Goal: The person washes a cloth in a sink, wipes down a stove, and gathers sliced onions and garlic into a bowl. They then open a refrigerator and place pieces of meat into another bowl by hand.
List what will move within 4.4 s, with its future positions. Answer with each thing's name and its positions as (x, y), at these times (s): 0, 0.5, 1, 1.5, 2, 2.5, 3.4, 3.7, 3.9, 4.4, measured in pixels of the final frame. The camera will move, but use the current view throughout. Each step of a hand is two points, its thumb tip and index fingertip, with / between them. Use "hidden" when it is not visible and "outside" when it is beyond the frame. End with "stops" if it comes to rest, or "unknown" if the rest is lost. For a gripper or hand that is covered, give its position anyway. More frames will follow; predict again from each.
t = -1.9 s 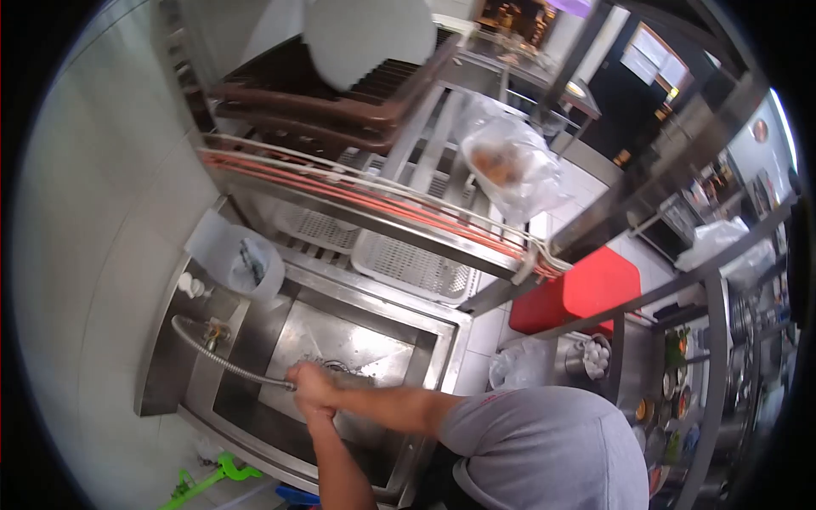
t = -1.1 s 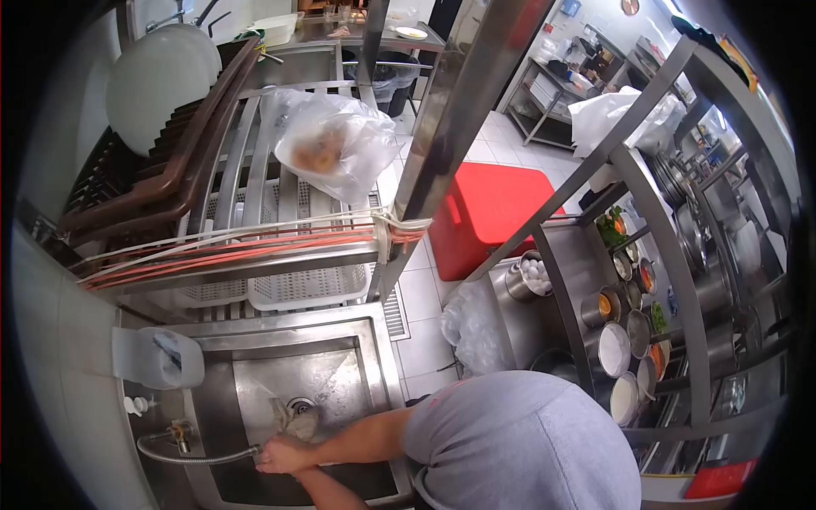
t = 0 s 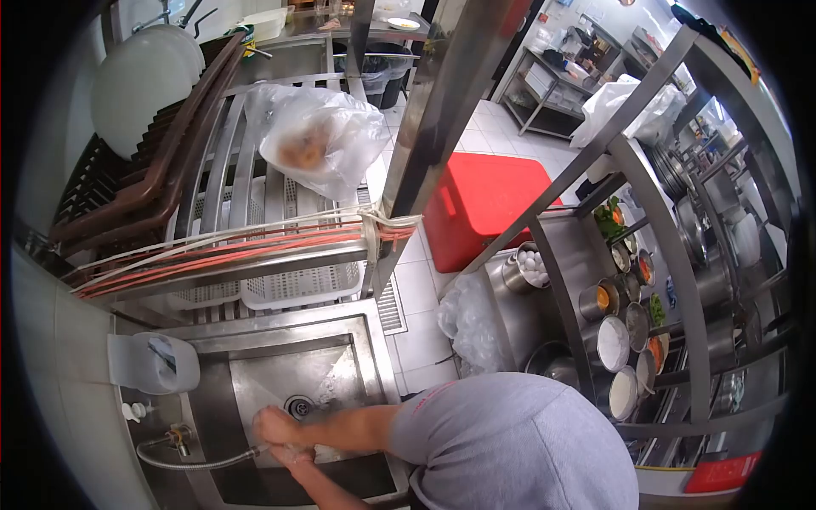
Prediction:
beige cleaning cloth: (288, 450) (292, 448) (287, 437) (278, 453) (282, 449) (295, 434) (263, 462) (281, 451) (294, 441) (286, 441)
left hand: (269, 428)/(273, 419) (283, 449)/(261, 440) (263, 437)/(270, 428) (264, 427)/(273, 419) (257, 457)/(261, 442) (273, 425)/(279, 420) (270, 443)/(268, 434) (269, 430)/(276, 418) (264, 431)/(280, 422) (276, 437)/(280, 427)
right hand: (262, 442)/(269, 435) (266, 448)/(259, 440) (267, 440)/(267, 440) (259, 440)/(263, 440) (273, 439)/(277, 434) (265, 451)/(269, 447) (266, 455)/(269, 448) (259, 434)/(267, 433) (247, 411)/(258, 410) (253, 436)/(257, 439)

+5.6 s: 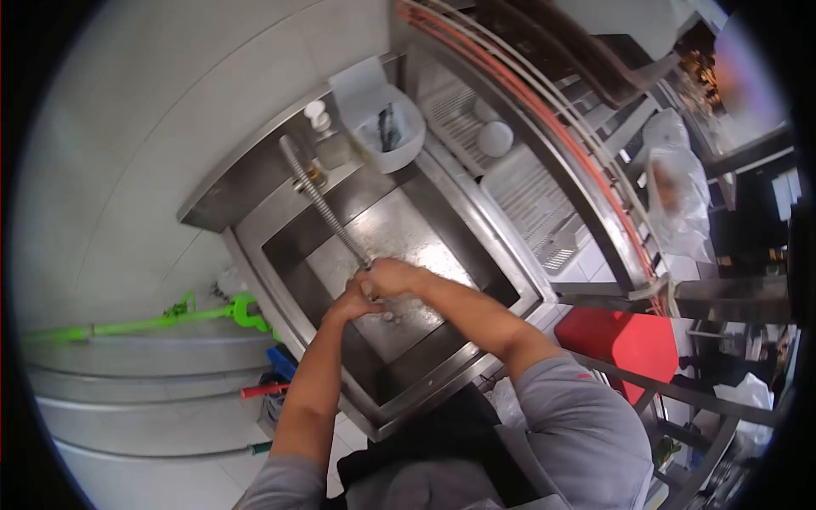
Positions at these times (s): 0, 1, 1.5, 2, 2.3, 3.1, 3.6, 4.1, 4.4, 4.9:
beige cleaning cloth: (370, 288) (383, 277) (385, 284) (387, 329) (401, 360) (442, 439) outside outside outside outside
left hand: (381, 307)/(363, 268) (373, 250)/(381, 253) (387, 267)/(391, 263) (401, 334)/(398, 327) (406, 345)/(402, 342) (429, 423)/(455, 418) outside outside outside outside
right hand: (374, 289)/(370, 279) (293, 201)/(295, 193) (297, 216)/(295, 203) (407, 326)/(388, 317) (398, 328)/(398, 320) (441, 466)/(464, 450) outside outside outside outside

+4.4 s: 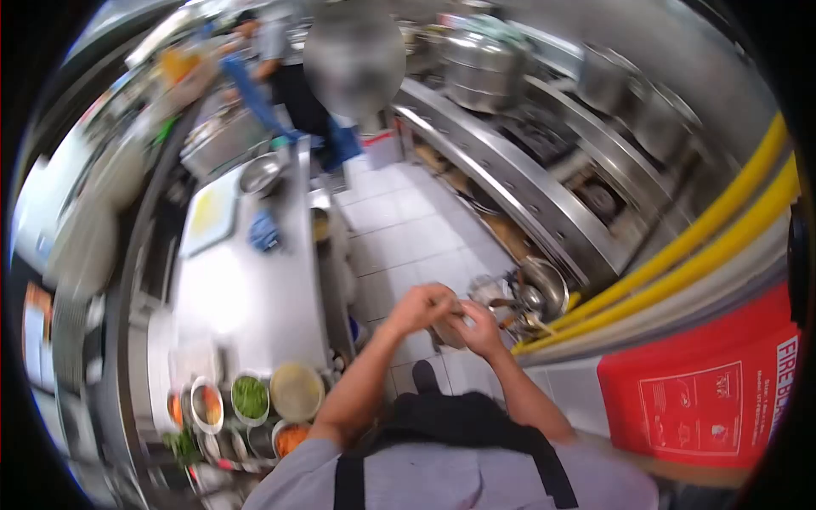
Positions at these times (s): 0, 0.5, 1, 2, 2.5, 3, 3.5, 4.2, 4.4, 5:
beige cleaning cloth: (447, 328) (434, 197) (458, 163) (551, 105) (621, 121) (638, 104) (624, 127) (610, 125) (604, 130) (611, 122)
left hand: (448, 300)/(450, 296) (425, 161)/(416, 166) (419, 131)/(438, 147) (562, 91)/(567, 102) (601, 105)/(605, 104) (556, 99)/(555, 105) (552, 94)/(551, 106) (560, 84)/(562, 97) (570, 86)/(572, 99) (603, 104)/(612, 122)
right hand: (452, 314)/(455, 305) (454, 227)/(465, 226) (500, 154)/(497, 156) (562, 101)/(563, 105) (632, 120)/(628, 116) (634, 100)/(640, 105) (621, 119)/(623, 120) (607, 129)/(609, 123) (602, 134)/(603, 126) (623, 115)/(624, 123)

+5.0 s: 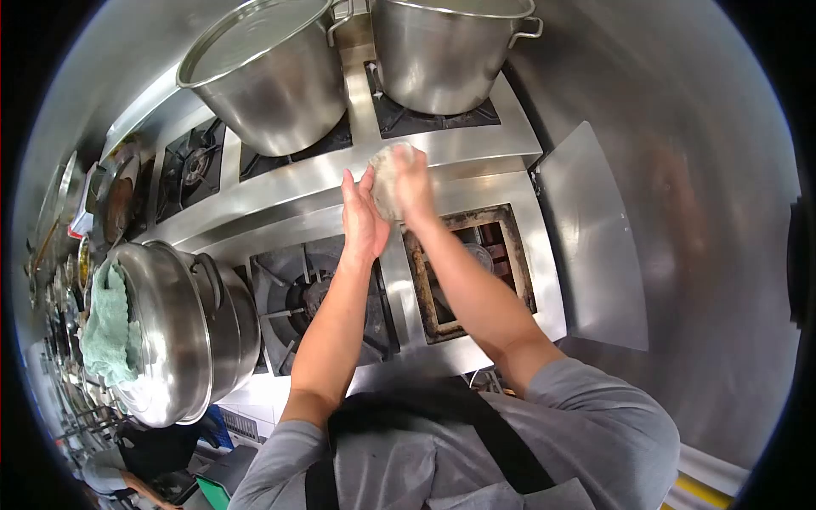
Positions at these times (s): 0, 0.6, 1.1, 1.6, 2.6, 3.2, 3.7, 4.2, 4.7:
beige cleaning cloth: (389, 181) (530, 127) (521, 131) (494, 51) (378, 142) (405, 171) (361, 209) (454, 192) (553, 305)
left hand: (344, 170)/(381, 162) (280, 245)/(303, 244) (332, 213)/(344, 224) (354, 219)/(355, 229) (364, 219)/(372, 224) (263, 280)/(276, 277) (276, 290)/(289, 288) (335, 273)/(341, 271) (317, 347)/(326, 340)
right hand: (400, 142)/(403, 142) (509, 141)/(512, 130) (506, 141)/(506, 129) (484, 56)/(478, 48) (380, 166)/(379, 153) (430, 187)/(417, 172) (383, 217)/(363, 210) (465, 203)/(460, 182) (551, 301)/(560, 284)

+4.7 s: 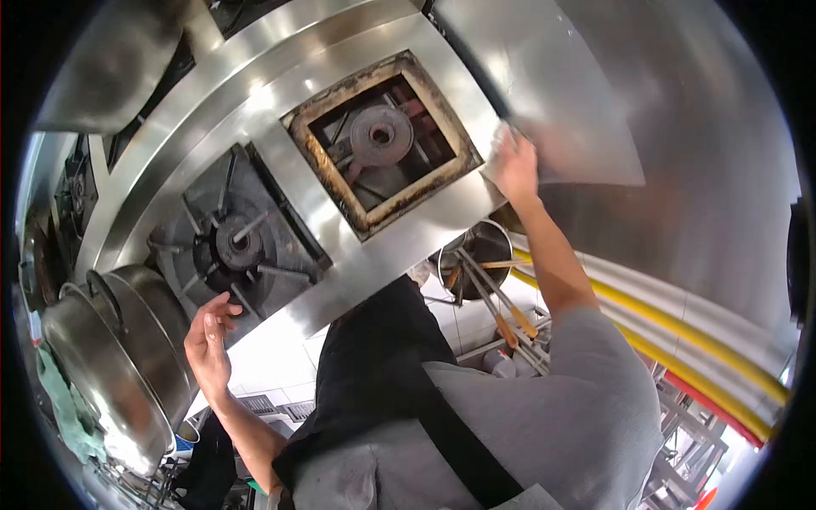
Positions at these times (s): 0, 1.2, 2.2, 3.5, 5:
beige cleaning cloth: (502, 150) (427, 63) (299, 149) (475, 189) (295, 398)
left hand: (210, 308)/(225, 293) (249, 314)/(262, 308) (242, 361)/(255, 345) (276, 429)/(286, 410) outside
right hand: (499, 147)/(504, 124) (445, 73)/(423, 60) (296, 175)/(288, 171) (491, 185)/(490, 186) (301, 483)/(311, 490)

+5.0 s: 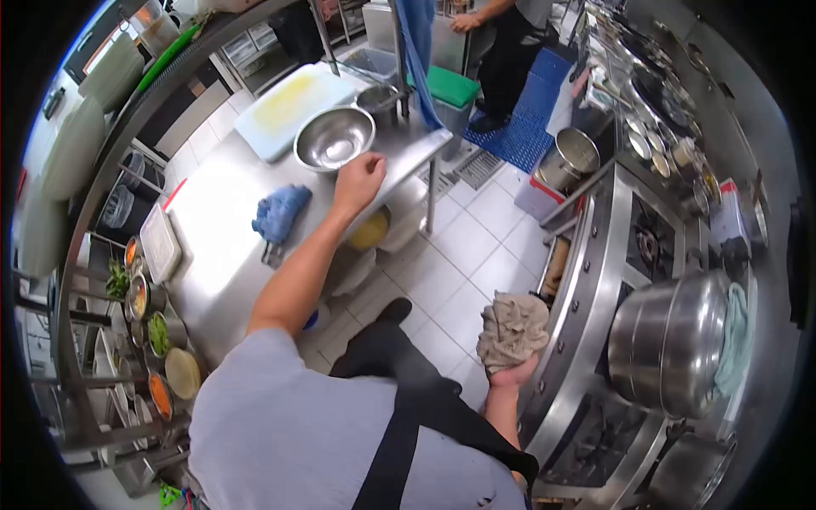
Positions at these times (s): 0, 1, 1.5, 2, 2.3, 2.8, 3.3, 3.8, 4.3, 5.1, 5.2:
beige cleaning cloth: (513, 330) (438, 222) (573, 232) (631, 179) stops
blue cloth bundled around a metal utensil: (279, 213) (281, 203) (261, 206) (340, 218) (453, 224) (458, 231) (524, 355) (598, 507) (642, 453) (630, 453) (632, 453)
left hand: (390, 158)/(388, 156) (282, 227)/(269, 214) (262, 224)/(259, 223) (338, 243)/(337, 237) (428, 255)/(433, 233) (438, 255)/(427, 231) (477, 352)/(492, 342) (539, 402)/(547, 397) (431, 288)/(425, 281) (516, 300)/(506, 298) (507, 308)/(496, 304)
right hand: (542, 328)/(520, 301) (437, 177)/(408, 170) (600, 208)/(590, 197) (471, 222)/(446, 230) (447, 215)/(439, 211) (469, 217)/(464, 213) (539, 341)/(528, 344) outside/(617, 507) (655, 447)/(655, 450) (634, 445)/(640, 441) (634, 446)/(640, 439)

